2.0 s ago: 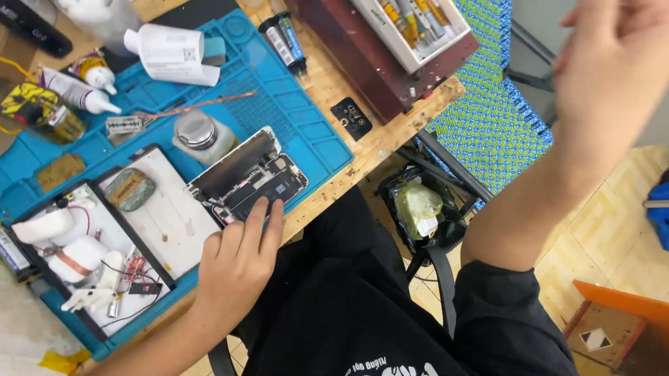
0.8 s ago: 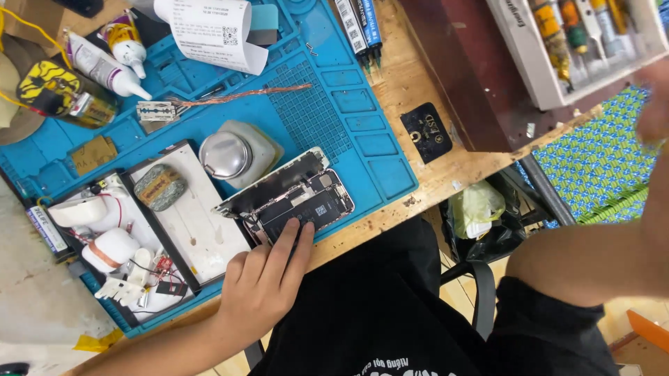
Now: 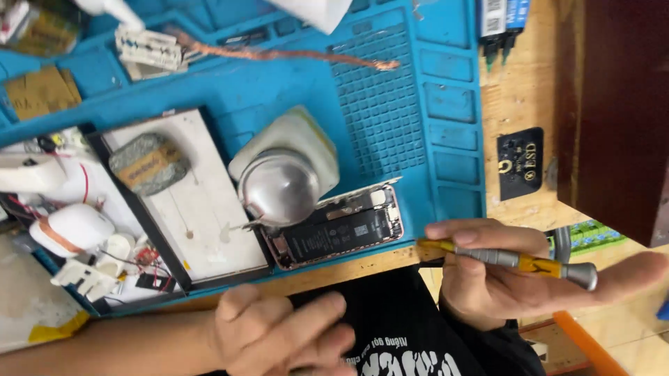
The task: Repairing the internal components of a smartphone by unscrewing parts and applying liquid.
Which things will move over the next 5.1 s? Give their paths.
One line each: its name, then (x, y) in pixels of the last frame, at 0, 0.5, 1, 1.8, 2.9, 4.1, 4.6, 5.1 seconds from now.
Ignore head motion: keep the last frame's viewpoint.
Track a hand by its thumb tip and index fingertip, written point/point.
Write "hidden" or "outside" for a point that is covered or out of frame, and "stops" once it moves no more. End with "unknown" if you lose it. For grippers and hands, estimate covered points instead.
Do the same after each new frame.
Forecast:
yellow and silver precision screwdriver: (510, 260) (395, 252) (363, 262) (342, 291) (368, 288) (595, 181) (529, 119) (509, 121)
gray speckled stone with gold label: (149, 164) (149, 164) (149, 164) (149, 164) (229, 256) (232, 249) (238, 249) (240, 249)
left hand: (350, 337)/(347, 301) (322, 361)/outside (353, 307)/(337, 317) outside (234, 292)/(225, 254) (232, 287)/(219, 241) (236, 280)/(224, 233) (236, 278)/(224, 233)
right hand: (463, 260)/(533, 276) (392, 229)/(428, 285) (357, 235)/(372, 307) (346, 294)/(370, 323) (358, 266)/(398, 316) (607, 176)/(529, 152) (553, 117)/(468, 107) (519, 122)/(458, 108)

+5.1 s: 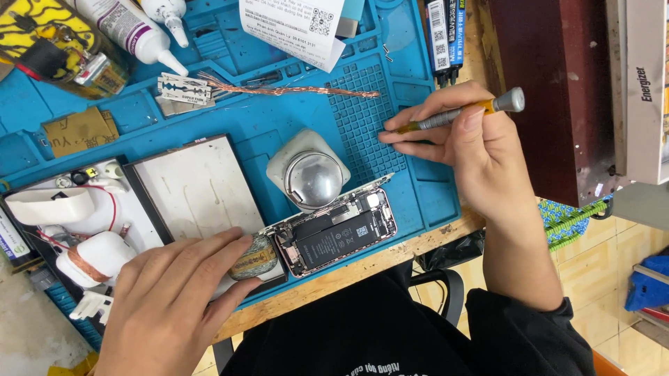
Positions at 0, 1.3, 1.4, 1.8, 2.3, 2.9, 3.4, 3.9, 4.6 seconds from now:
yellow and silver precision screwdriver: (460, 114) (450, 225) (400, 240) (369, 233) (343, 255) (344, 246) (345, 244) (451, 220) (454, 105)
right hand: (466, 110)/(424, 113) (418, 218)/(489, 216) (383, 227)/(437, 252) (356, 222)/(398, 244) (327, 236)/(346, 277) (335, 255)/(360, 275) (335, 237)/(366, 267) (408, 222)/(516, 155) (407, 115)/(390, 121)

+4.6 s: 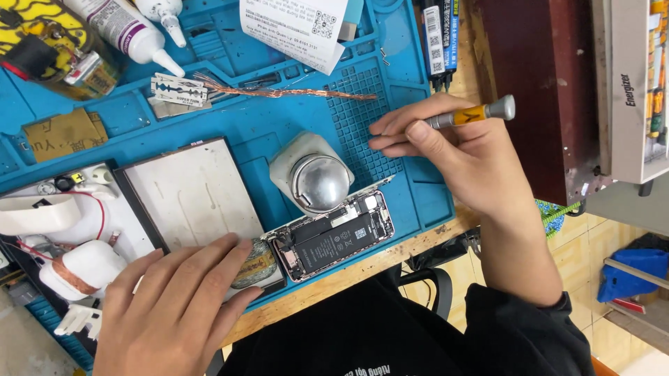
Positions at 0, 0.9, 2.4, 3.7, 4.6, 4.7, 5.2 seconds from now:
yellow and silver precision screwdriver: (452, 119) (485, 129) (370, 236) (375, 235) (510, 161) (489, 139) (464, 111)
right hand: (407, 128)/(389, 133) (445, 142)/(410, 136) (359, 226)/(391, 248) (360, 226)/(402, 253) (504, 162)/(469, 143) (484, 138)/(440, 123) (443, 109)/(414, 115)

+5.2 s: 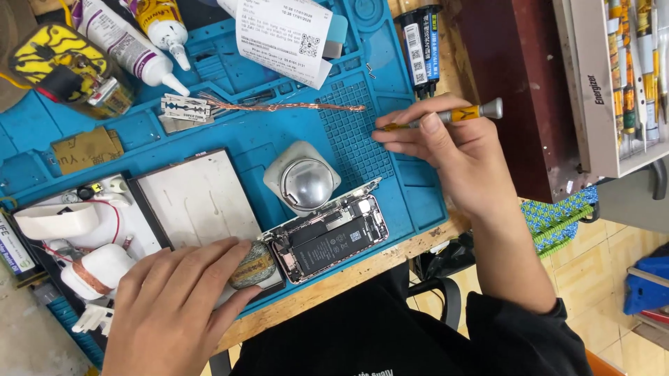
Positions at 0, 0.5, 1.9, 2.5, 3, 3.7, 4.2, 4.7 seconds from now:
left hand: (254, 289)/(243, 243) (255, 288)/(244, 244) outside (344, 309)/(341, 328) (342, 312)/(335, 327) (343, 308)/(336, 322) stops
right hand: (424, 116)/(400, 123) (415, 111)/(395, 122) (631, 199)/(621, 187) (348, 237)/(343, 236) (341, 231)/(325, 232) (335, 230)/(327, 248) (337, 232)/(324, 239) (333, 237)/(324, 252)

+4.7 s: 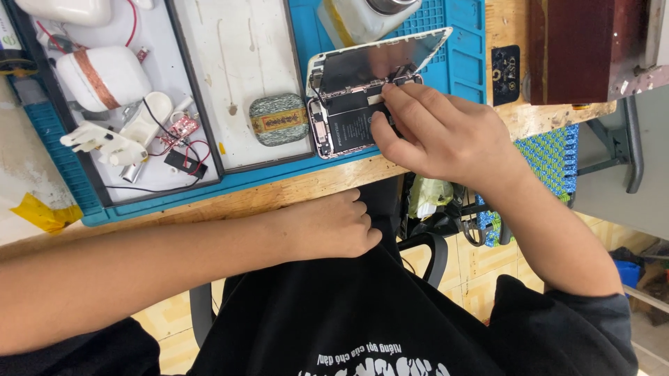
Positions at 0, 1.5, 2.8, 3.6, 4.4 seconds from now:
small silver connector cover plate: (375, 99) (400, 99) (402, 86) (407, 87) (400, 70)
left hand: (357, 225)/(348, 235) (387, 146)/(379, 146) (381, 126)/(374, 107) (381, 122)/(376, 116) (343, 117)/(380, 105)
right hand: (391, 107)/(380, 120) (396, 104)/(403, 98) (399, 105)/(404, 102) (402, 111)/(409, 108) (404, 116)/(405, 105)

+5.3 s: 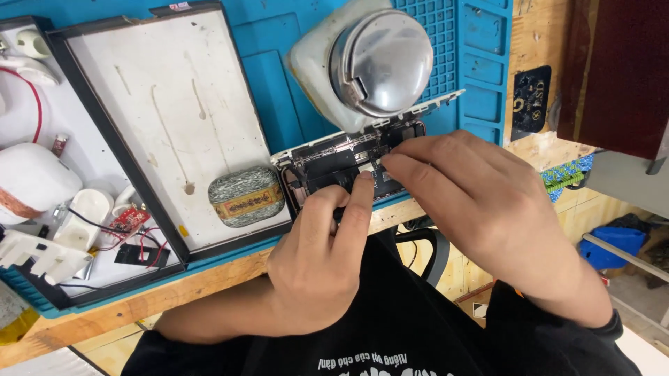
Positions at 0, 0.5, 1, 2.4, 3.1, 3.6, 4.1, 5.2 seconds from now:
small squeeze bottle with yellow band: hidden hidden hidden (459, 212) (456, 211) hidden hidden outside
left hand: (339, 192)/(366, 177) (331, 204)/(352, 193) (350, 197)/(351, 200) (312, 205)/(366, 176) (315, 202)/(365, 177) (355, 187)/(356, 191) (331, 200)/(349, 188) (369, 184)/(361, 193)
right hand: (409, 171)/(392, 160) outside outside (434, 224)/(443, 170) (431, 226)/(441, 171) unknown

